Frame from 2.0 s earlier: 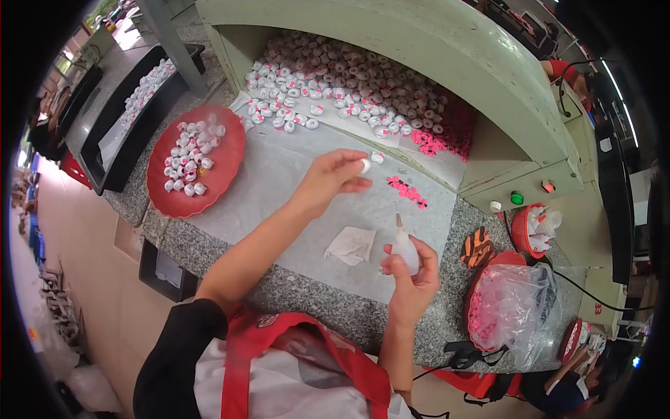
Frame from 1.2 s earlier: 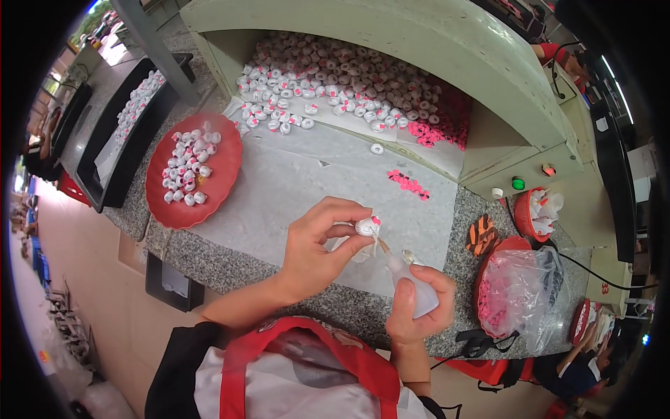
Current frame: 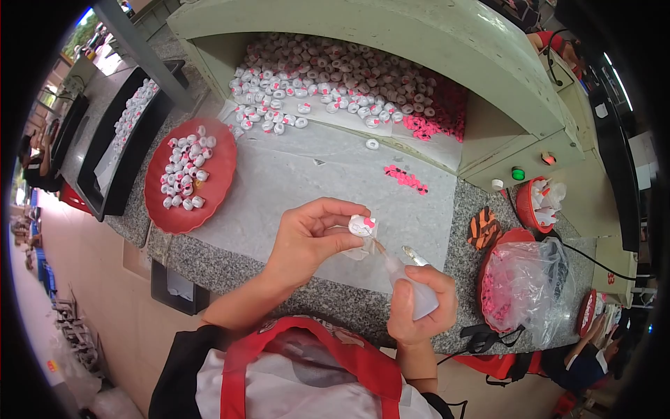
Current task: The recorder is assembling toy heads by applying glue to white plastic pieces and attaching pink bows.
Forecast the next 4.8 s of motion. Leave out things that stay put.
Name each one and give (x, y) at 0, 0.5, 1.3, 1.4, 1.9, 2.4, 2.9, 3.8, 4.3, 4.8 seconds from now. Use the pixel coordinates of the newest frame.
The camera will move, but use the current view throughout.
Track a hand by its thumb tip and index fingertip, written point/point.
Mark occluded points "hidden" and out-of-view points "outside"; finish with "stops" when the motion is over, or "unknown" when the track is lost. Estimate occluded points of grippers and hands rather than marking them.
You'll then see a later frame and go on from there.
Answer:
translucent glue squeeze bottle: (415, 292) (417, 293) (441, 219) (426, 235) (367, 235) (402, 257) (399, 250) (394, 250) (343, 229) (405, 250)
white plastic toy head: (361, 225) (363, 225) (364, 220) (365, 219) (323, 200) (356, 224) (360, 230) (354, 235) (301, 219) hidden
small pink bow: hidden hidden (417, 204) (378, 221) (372, 227) (364, 236) (355, 234) (353, 230) hidden hidden
left hand: (357, 241)/(360, 210) (359, 242)/(360, 210) (364, 234)/(366, 208) (360, 231)/(361, 203) (323, 211)/(321, 189) (352, 236)/(354, 211) (352, 250)/(359, 220) (342, 245)/(347, 223) (293, 226)/(294, 212) (376, 155)/(369, 140)
right hand: (399, 280)/(417, 269) (398, 281)/(413, 266) (425, 209)/(429, 205) (404, 224)/(405, 221) (368, 232)/(371, 226) (369, 247)/(373, 239) (367, 239)/(377, 228) (358, 245)/(365, 231) (312, 228)/(321, 220) (386, 246)/(403, 231)

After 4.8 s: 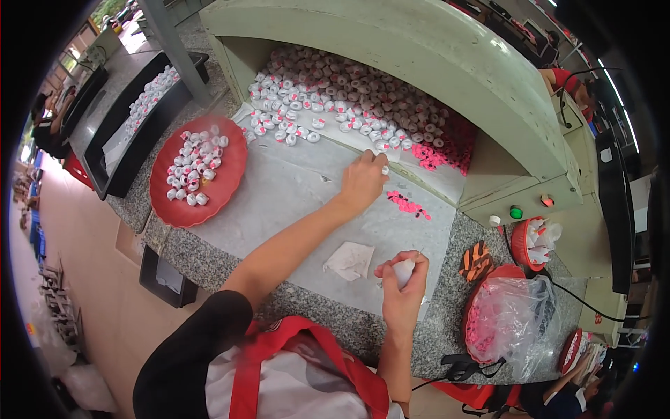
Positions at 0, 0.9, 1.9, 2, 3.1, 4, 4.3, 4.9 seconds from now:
translucent glue squeeze bottle: (402, 272) (410, 316) (401, 312) (403, 314) (440, 247) (403, 269) (409, 274) (407, 265)
white plastic toy head: (383, 169) (366, 243) (364, 243) (365, 243) (369, 243) (362, 255) (369, 252) (374, 242)
small pink bow: hidden hidden hidden hidden (420, 255) (363, 261) (374, 259) (376, 245)
left hand: (386, 177)/(381, 162) (359, 255)/(365, 226) (356, 253)/(364, 225) (356, 253)/(364, 225) (360, 256)/(367, 231) (353, 261)/(366, 242) (358, 262)/(371, 242) (364, 243)/(373, 229)
right hand: (384, 267)/(402, 254) (396, 305)/(416, 295) (389, 298)/(407, 289) (388, 299)/(406, 290) (434, 243)/(440, 237) (373, 270)/(383, 265) (374, 267)/(388, 258) (375, 255)/(383, 244)

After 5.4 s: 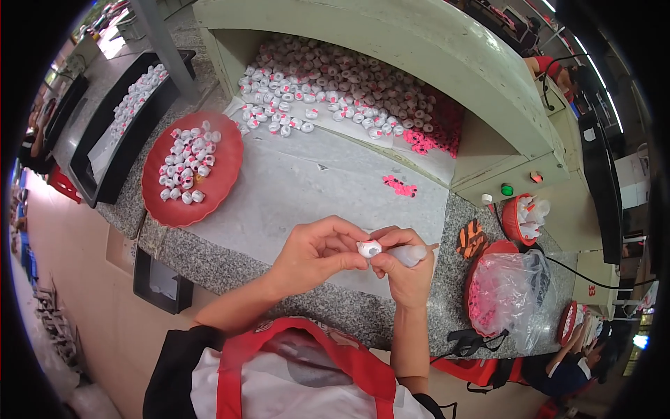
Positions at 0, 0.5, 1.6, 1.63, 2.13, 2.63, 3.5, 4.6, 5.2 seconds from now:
translucent glue squeeze bottle: (406, 256) (379, 247) (386, 244) (390, 244) (440, 241) (472, 267) (470, 280) (417, 283) (416, 280)
white plastic toy head: (368, 248) (339, 239) hidden hidden hidden hidden hidden hidden hidden
white plastic toy head: (307, 127) (307, 127) (320, 134) (326, 139) (422, 206) (463, 202) (456, 200) (372, 216) (372, 219)
left hand: (357, 260)/(364, 237) (332, 250)/(336, 230) (322, 143)/(318, 132) (327, 146)/(323, 136) (370, 172)/(366, 161) (461, 222)/(461, 207) (451, 198)/(445, 195) (365, 230)/(372, 201) (365, 231)/(368, 206)
right hand: (372, 256)/(381, 241) (344, 244)/(352, 229) (370, 241)/(381, 227) (372, 241)/(384, 226) (444, 234)/(443, 228) (478, 265)/(477, 258) (475, 280)/(475, 273) (399, 274)/(419, 259) (400, 271)/(418, 259)

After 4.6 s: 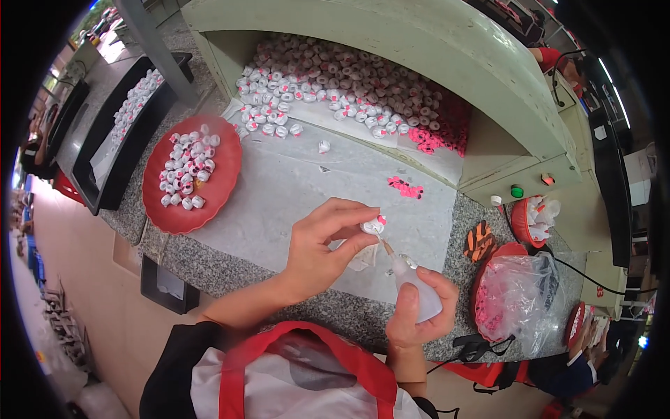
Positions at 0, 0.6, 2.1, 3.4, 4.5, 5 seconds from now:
translucent glue squeeze bottle: (420, 294) (418, 292) (423, 295) (409, 258) (410, 247) (385, 237)
small pink bow: hidden hidden hidden (371, 236) (378, 234) (361, 224)
right hand: (401, 286)/(422, 270) (402, 282)/(421, 269) (413, 281)/(423, 268) (378, 247)/(386, 237) (376, 242)/(384, 229) (371, 234)/(377, 225)

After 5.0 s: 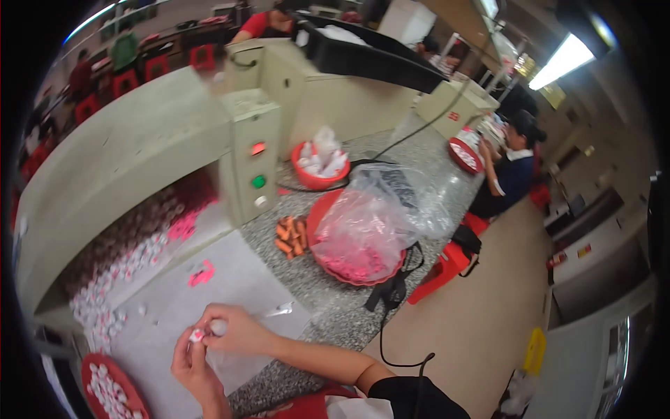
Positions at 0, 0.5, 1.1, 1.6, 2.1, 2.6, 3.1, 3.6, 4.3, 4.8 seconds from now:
translucent glue squeeze bottle: (218, 328) (225, 320) (224, 324) (277, 334) (293, 353) (302, 378) (292, 374) (271, 332) (274, 297) (285, 327)
white plastic toy head: (196, 335) (205, 325) (203, 330) (250, 338) (257, 354) (266, 387) (255, 381) (236, 343) (243, 302) (253, 333)
small pink bow: (197, 337) (206, 326) (204, 332) (248, 341) (255, 356) hidden hidden hidden hidden hidden
left hand: (201, 340)/(193, 328) (201, 332)/(195, 317) (205, 335)/(200, 322) (249, 346)/(247, 329) (252, 357)/(249, 337) (263, 386)/(256, 373) (253, 383)/(245, 373) (239, 355)/(216, 328) (243, 308)/(236, 300) (250, 334)/(245, 327)
right hand: (207, 338)/(205, 327) (213, 328)/(217, 321) (213, 336)/(214, 325) (257, 343)/(257, 333) (277, 367)/(276, 353) (283, 397)/(275, 386) (269, 389)/(262, 381) (242, 344)/(243, 333) (251, 303)/(250, 297) (264, 334)/(260, 328)

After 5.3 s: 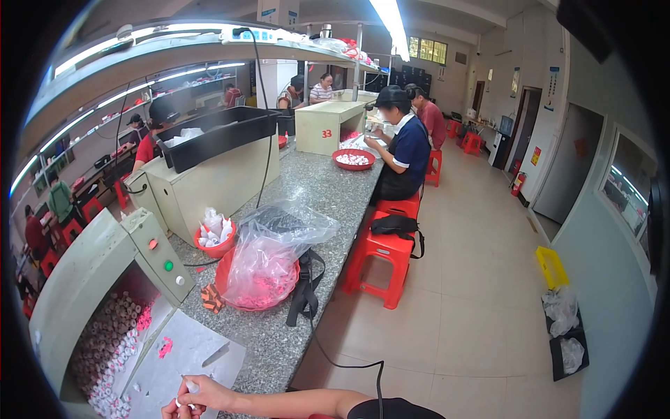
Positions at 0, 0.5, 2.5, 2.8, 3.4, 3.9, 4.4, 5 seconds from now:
translucent glue squeeze bottle: (193, 388) (178, 369) (181, 376) (180, 378) (180, 376) (180, 374) (181, 373) (171, 341)
white plastic toy head: (180, 402) outside hidden hidden hidden hidden hidden hidden
white plastic toy head: (136, 387) (136, 387) (159, 385) (162, 386) (162, 385) (162, 385) (164, 385) (156, 388)
left hand: (181, 404)/(179, 400) outside (166, 390)/(152, 384) (169, 391)/(154, 384) (168, 390)/(155, 383) (169, 391)/(157, 383) (171, 391)/(158, 382) (162, 393)/(151, 387)
right hand: (179, 396)/(181, 396) (170, 384)/(175, 383) (180, 382)/(171, 371) (178, 383)/(170, 373) (177, 382)/(170, 371) (176, 379)/(169, 369) (176, 377)/(171, 369) (173, 348)/(173, 339)

